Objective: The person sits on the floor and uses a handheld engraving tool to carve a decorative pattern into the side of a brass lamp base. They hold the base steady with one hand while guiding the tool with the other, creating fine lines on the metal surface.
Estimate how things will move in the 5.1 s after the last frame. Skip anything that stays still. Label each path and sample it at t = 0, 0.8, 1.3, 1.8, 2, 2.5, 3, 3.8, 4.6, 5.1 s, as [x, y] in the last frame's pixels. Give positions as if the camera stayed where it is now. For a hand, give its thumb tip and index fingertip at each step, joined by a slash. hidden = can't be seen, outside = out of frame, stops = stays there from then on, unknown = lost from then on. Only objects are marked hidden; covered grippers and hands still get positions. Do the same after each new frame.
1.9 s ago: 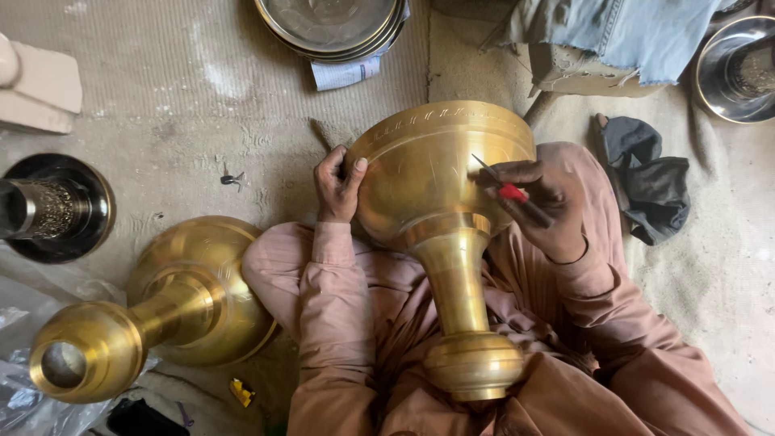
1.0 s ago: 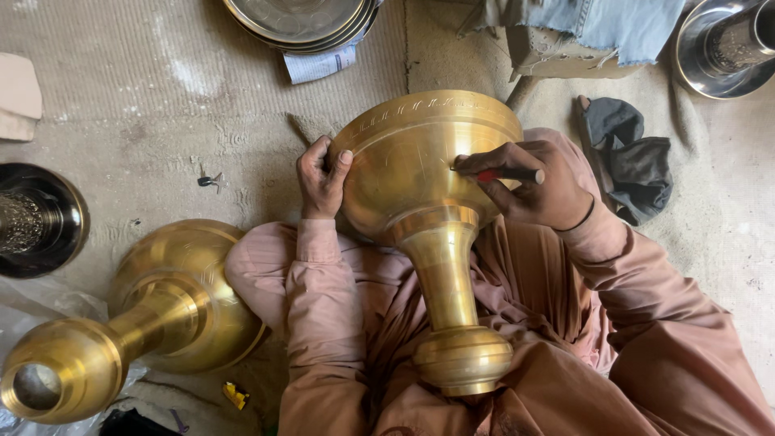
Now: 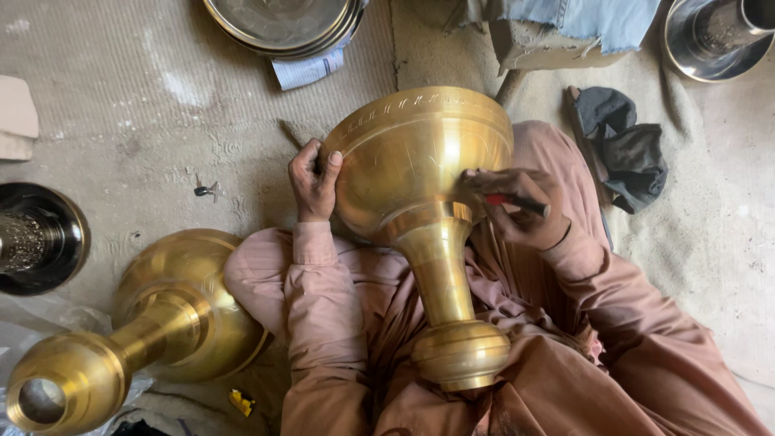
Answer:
red and black engraving tool: [498, 199] [482, 206] [474, 198] [469, 203] [465, 207] [463, 211] [465, 212] [479, 173] [484, 172] [496, 191]
right hand: [484, 195]/[487, 184] [461, 202]/[469, 195] [455, 184]/[463, 190] [442, 188]/[461, 195] [439, 193]/[454, 200] [436, 206]/[447, 204] [444, 214]/[449, 209] [462, 172]/[456, 159] [468, 177]/[461, 162] [476, 192]/[482, 171]

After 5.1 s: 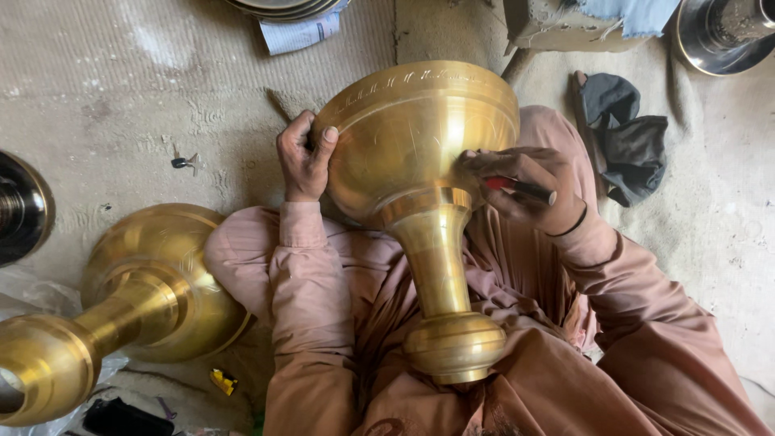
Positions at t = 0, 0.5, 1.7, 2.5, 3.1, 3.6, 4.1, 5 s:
red and black engraving tool: [500, 184] [503, 200] [490, 162] [486, 165] [474, 179] [467, 182] [469, 180] [489, 127]
left hand: [333, 130]/[317, 146] [335, 130]/[317, 147] [387, 113]/[351, 122] [387, 112]/[354, 119] [385, 114]/[351, 120] [385, 114]/[354, 119] [385, 114]/[351, 121] [371, 116]/[343, 118]
right hand: [480, 184]/[488, 162] [486, 196]/[494, 179] [471, 137]/[478, 147] [456, 156]/[465, 161] [452, 163]/[456, 172] [442, 174]/[463, 180] [452, 188]/[445, 170] [465, 139]/[466, 128]

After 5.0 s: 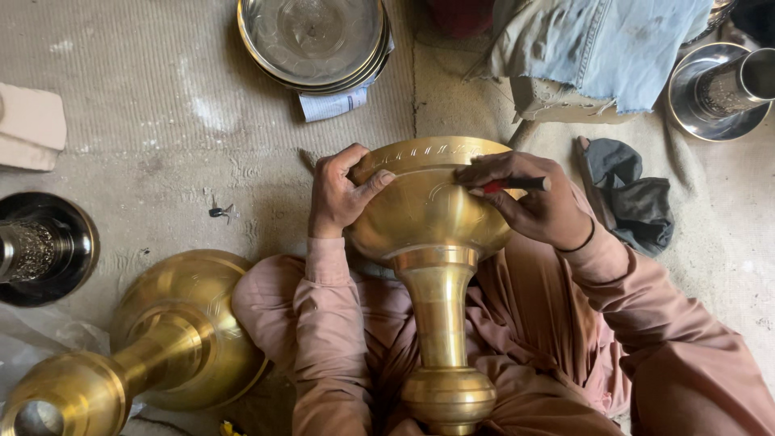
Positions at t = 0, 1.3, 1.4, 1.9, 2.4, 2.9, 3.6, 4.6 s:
red and black engraving tool: [498, 185] [504, 190] [506, 194] [510, 205] [513, 206] [519, 219] [522, 231] [508, 235]
left hand: [393, 174]/[368, 175] [394, 175]/[372, 173] [394, 175]/[373, 173] [391, 178]/[370, 177] [391, 176]/[371, 173] [391, 176]/[371, 173] [383, 176]/[368, 162] [385, 173]/[373, 159]
right hand: [477, 195]/[478, 185] [483, 197]/[490, 188] [485, 201]/[488, 190] [487, 207]/[490, 203] [496, 213]/[497, 206] [499, 217]/[504, 210] [504, 227]/[509, 222] [482, 221]/[494, 222]

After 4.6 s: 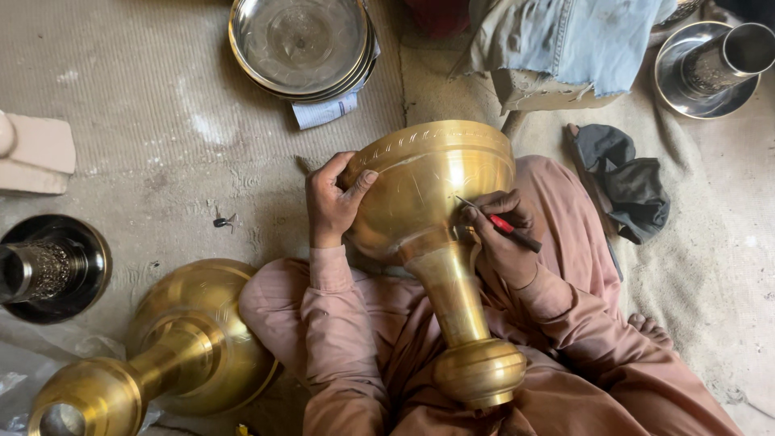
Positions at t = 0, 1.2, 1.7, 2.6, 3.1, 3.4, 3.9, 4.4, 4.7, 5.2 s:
red and black engraving tool: [500, 224] [468, 211] [466, 212] [454, 227] [450, 229] [451, 230] [494, 194] [454, 179] stops
left hand: [376, 172]/[365, 160] [396, 172]/[381, 152] [396, 172]/[379, 150] [394, 171]/[375, 148] [395, 172]/[376, 150] [395, 173]/[374, 149] [376, 174]/[369, 149] [384, 174]/[371, 145] stops
right hand: [475, 212]/[485, 212] [447, 193]/[453, 200] [442, 203]/[449, 207] [434, 223]/[441, 221] [434, 231]/[430, 215] [439, 236]/[440, 225] [468, 199]/[467, 187] [450, 188]/[433, 180] [441, 185]/[428, 176] [449, 184]/[434, 171]

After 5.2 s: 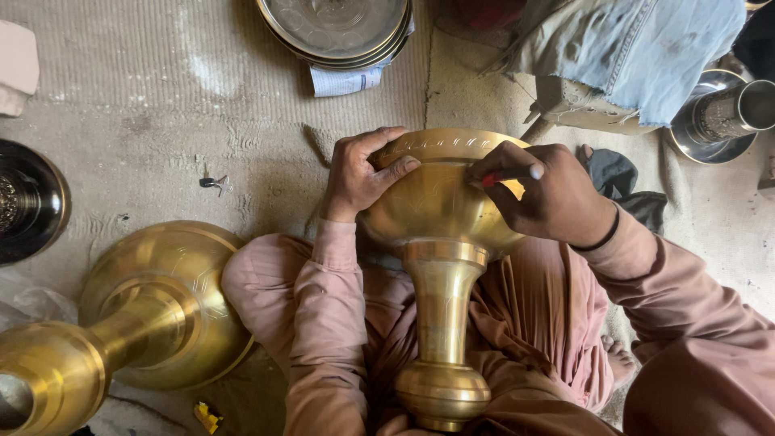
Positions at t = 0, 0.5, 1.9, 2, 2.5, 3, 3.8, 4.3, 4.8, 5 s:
brass lamp base: [444, 245] [444, 245] [446, 245] [447, 245] [447, 243] [428, 223] stops
red and black engraving tool: [495, 178] [509, 189] [528, 223] [528, 222] [527, 241] [540, 189] [483, 227] [479, 228] [469, 234] [467, 234]
left hand: [416, 163]/[407, 129] [418, 162]/[405, 131] [415, 162]/[404, 131] [417, 161]/[405, 131] [414, 159]/[403, 133] [366, 133]/[366, 111] [379, 133]/[366, 117] stops
right hand: [491, 187]/[480, 171] [499, 199]/[495, 182] [508, 216]/[512, 207] [508, 217]/[514, 209] [507, 230]/[514, 221] [513, 184]/[527, 179] [464, 207]/[472, 213] [459, 206]/[475, 220] [447, 218]/[457, 223] [443, 222]/[456, 224]

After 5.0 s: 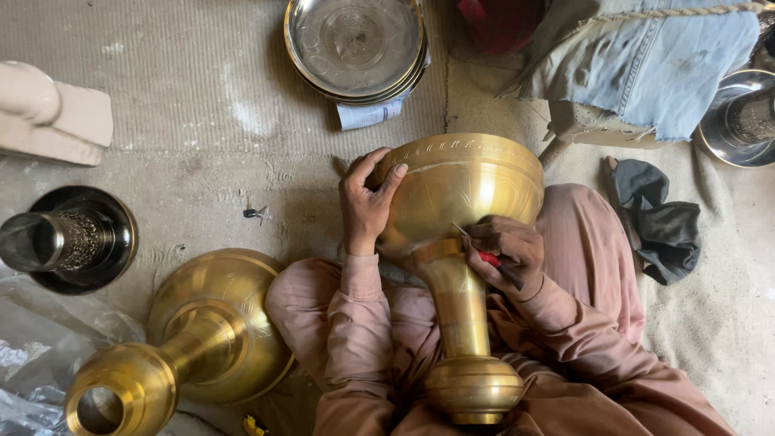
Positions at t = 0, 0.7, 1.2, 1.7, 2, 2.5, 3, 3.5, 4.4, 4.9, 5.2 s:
red and black engraving tool: [488, 258] [489, 257] [521, 237] [514, 228] [520, 226] [524, 239] [527, 243] [528, 255] [479, 346] [514, 324] [536, 280]
left hand: [403, 167]/[392, 149] [405, 165]/[392, 148] [407, 166]/[397, 149] [406, 167]/[398, 150] [408, 168]/[400, 149] [409, 166]/[398, 149] [409, 168]/[399, 149] [409, 167]/[398, 148] [401, 171]/[395, 152] [406, 190]/[390, 183] [423, 179]/[407, 151]
right hand: [464, 247]/[477, 249] [472, 256]/[477, 252] [505, 229]/[499, 221] [508, 227]/[489, 211] [510, 230]/[496, 212] [509, 233]/[507, 223] [512, 238]/[513, 224] [513, 243]/[518, 232] [472, 353]/[465, 350] [492, 330]/[495, 325] [508, 276]/[513, 271]

